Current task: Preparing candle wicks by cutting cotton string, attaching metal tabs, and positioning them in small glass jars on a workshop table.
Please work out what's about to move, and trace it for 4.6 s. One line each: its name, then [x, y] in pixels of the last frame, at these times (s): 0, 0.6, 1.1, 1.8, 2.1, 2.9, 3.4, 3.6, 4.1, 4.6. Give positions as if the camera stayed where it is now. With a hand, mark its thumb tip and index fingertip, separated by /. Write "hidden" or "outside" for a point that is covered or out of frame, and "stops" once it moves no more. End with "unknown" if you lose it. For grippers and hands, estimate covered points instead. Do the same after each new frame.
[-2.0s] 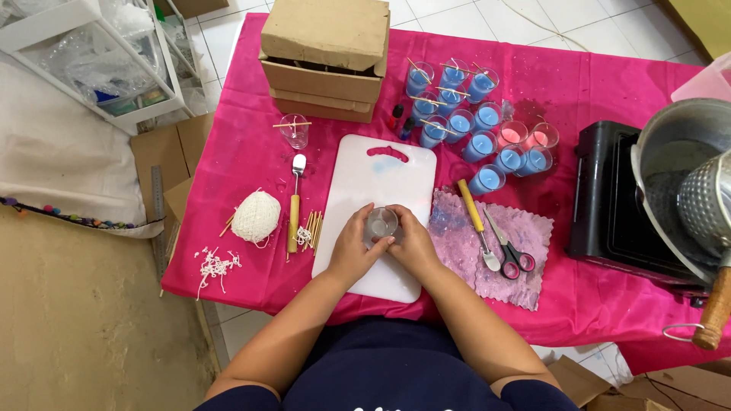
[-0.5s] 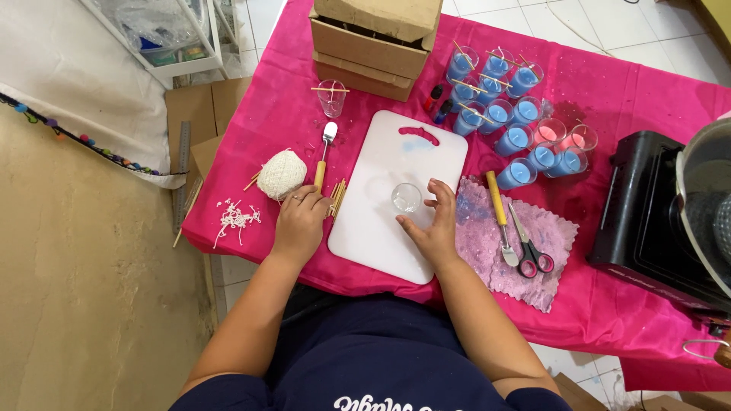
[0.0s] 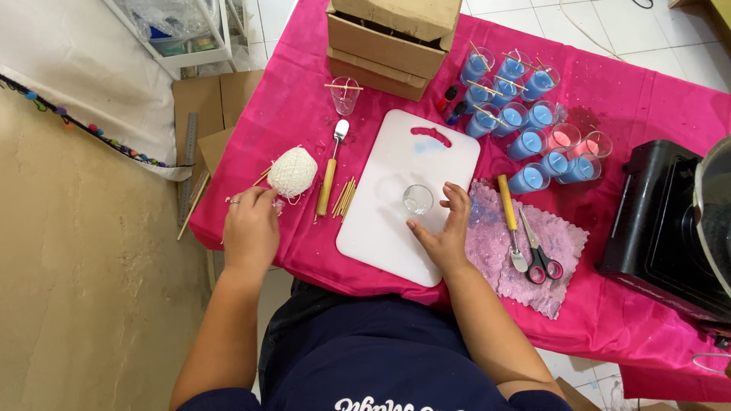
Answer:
ball of white cotton string: [292, 172] [292, 172] [292, 172] [292, 172] [292, 172] [296, 171] [345, 188] [389, 220] [412, 261] [391, 225]
left hand: [274, 209]/[274, 195] [338, 198]/[339, 195] [338, 199]/[336, 202] [393, 200]/[399, 197] [403, 200]/[408, 197] [320, 194]/[286, 151] [350, 202]/[327, 167] [401, 254]/[376, 189] [414, 277]/[421, 240] [379, 273]/[375, 193]
right hand: [409, 220]/[446, 189] [384, 246]/[394, 231] [398, 240]/[411, 225] [437, 209]/[443, 191] [442, 205]/[442, 195] [424, 224]/[443, 209] [415, 246]/[434, 227] [415, 256]/[426, 226] [434, 254]/[436, 237] [440, 330]/[435, 329]

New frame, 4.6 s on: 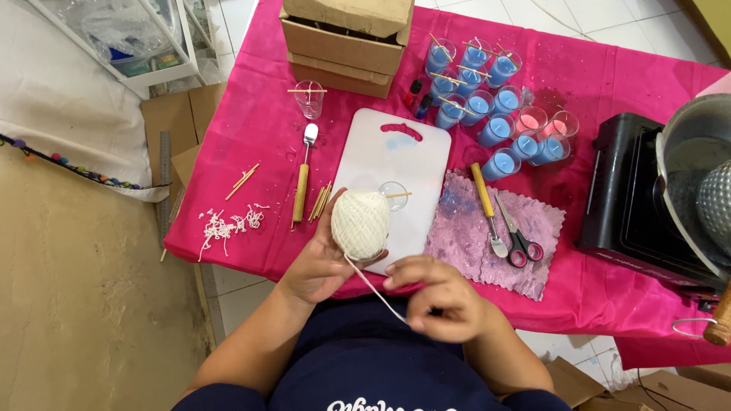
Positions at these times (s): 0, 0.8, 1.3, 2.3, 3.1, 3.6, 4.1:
thin wooden stick: [394, 195] [394, 195] [394, 195] [394, 195] [391, 242] stops
ball of white cotton string: [360, 223] [319, 213] stops
left hand: [351, 272]/[342, 192] [322, 239]/[333, 197] [372, 241]/[365, 208] [366, 223]/[370, 225] [390, 238]/[396, 233] [389, 243]/[400, 239] [401, 255]/[400, 236]
right hand: [414, 322]/[411, 321] [571, 264]/[566, 269] [448, 239]/[450, 242] [406, 208]/[406, 204] [393, 255]/[396, 227] [400, 247]/[405, 233] [408, 242]/[406, 241]

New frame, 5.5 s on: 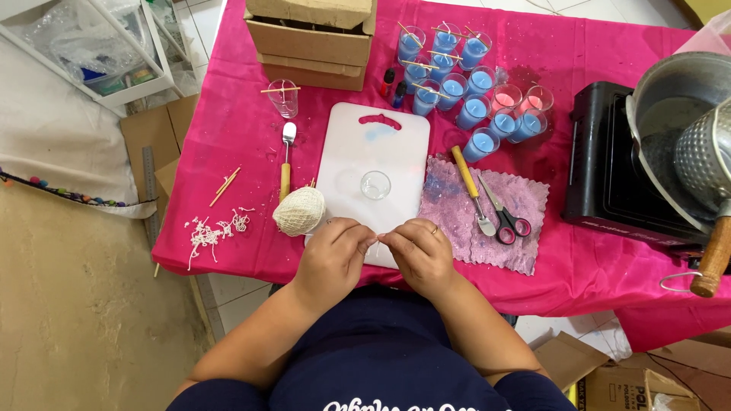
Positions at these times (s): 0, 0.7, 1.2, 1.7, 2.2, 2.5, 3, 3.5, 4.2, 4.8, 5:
thin wooden stick: [377, 237] [380, 270] [389, 258] [395, 236] [384, 239] [379, 245] [384, 251] [385, 222] [376, 231] [369, 236] [375, 242]
left hand: [373, 234]/[372, 234] [388, 259]/[386, 258] [394, 255]/[395, 251] [389, 251]/[392, 247] [377, 240]/[378, 238] [374, 239]/[370, 242] [387, 245]/[387, 243] [380, 237]/[383, 234] [383, 239]/[381, 238] [383, 241]/[356, 224] [382, 240]/[356, 226]
right hand: [387, 234]/[384, 238] [396, 264]/[394, 269] [397, 251]/[400, 260] [411, 228]/[404, 238] [399, 230]/[390, 241] [399, 241]/[387, 248] [402, 233]/[397, 249] [396, 224]/[396, 222] [379, 251]/[382, 249] [378, 241]/[385, 242] [376, 240]/[380, 240]

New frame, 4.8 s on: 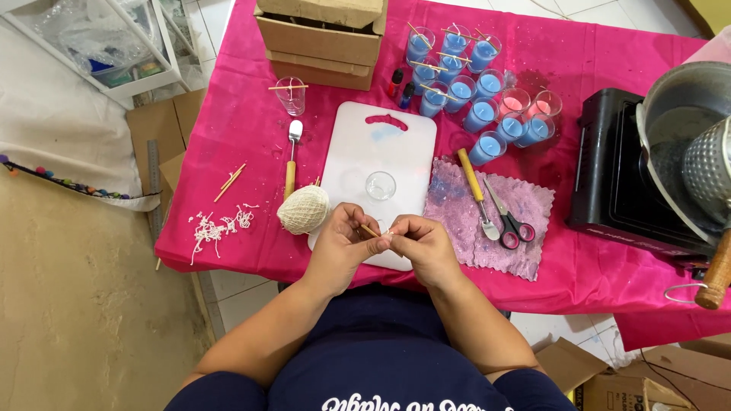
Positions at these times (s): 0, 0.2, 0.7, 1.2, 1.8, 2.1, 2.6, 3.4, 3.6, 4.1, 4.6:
thin wooden stick: [375, 235] [380, 241] [376, 242] [374, 243] [373, 242] [370, 245] [371, 260] [373, 244] stops
left hand: [389, 241]/[362, 223] [387, 240]/[362, 224] [378, 243]/[364, 217] [378, 243]/[360, 220] [376, 244]/[359, 221] [373, 245]/[357, 220] [376, 260]/[374, 235] [371, 239]/[369, 226] [374, 239]/[372, 227] [376, 238]/[374, 229] [375, 240]/[367, 233]

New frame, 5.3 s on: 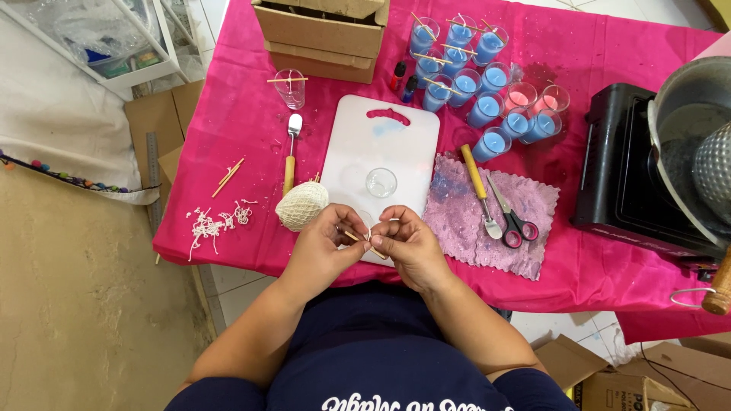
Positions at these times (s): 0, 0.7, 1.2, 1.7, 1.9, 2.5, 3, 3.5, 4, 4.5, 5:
thin wooden stick: [365, 244] [367, 250] [368, 252] [366, 246] [367, 245] [372, 252] [378, 253] [376, 238] stops
left hand: [368, 247]/[358, 224] [370, 256]/[365, 214] [374, 254]/[368, 210] [372, 250]/[364, 208] [371, 249]/[364, 206] [372, 248]/[365, 219] [378, 253]/[370, 224] [378, 239]/[371, 215] [380, 245]/[375, 207] [374, 240]/[367, 209] [370, 238]/[370, 215]
right hand: [371, 241]/[380, 218] [373, 246]/[385, 213] [372, 245]/[381, 217] [370, 243]/[376, 235] [373, 240]/[390, 220] [381, 249]/[392, 237] [383, 254]/[401, 210] [389, 236]/[414, 217] [385, 245]/[415, 229] [388, 240]/[418, 221] [389, 238]/[416, 218]

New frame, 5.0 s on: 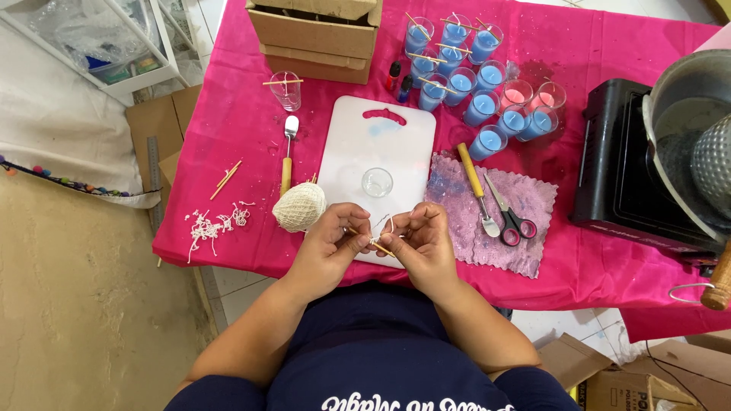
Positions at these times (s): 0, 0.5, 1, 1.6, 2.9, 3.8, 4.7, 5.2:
left hand: [367, 238]/[366, 215] [371, 237]/[371, 234] [365, 232]/[354, 251] [377, 234]/[375, 225] [369, 240]/[369, 235] [374, 243]/[374, 235] [366, 228]/[363, 240] [358, 222]/[360, 227]
right hand: [386, 237]/[413, 217] [380, 239]/[404, 220] [380, 240]/[399, 224] [383, 233]/[400, 220] [374, 244]/[375, 240] [380, 242]/[382, 239] [372, 244]/[374, 239] [378, 235]/[378, 231]

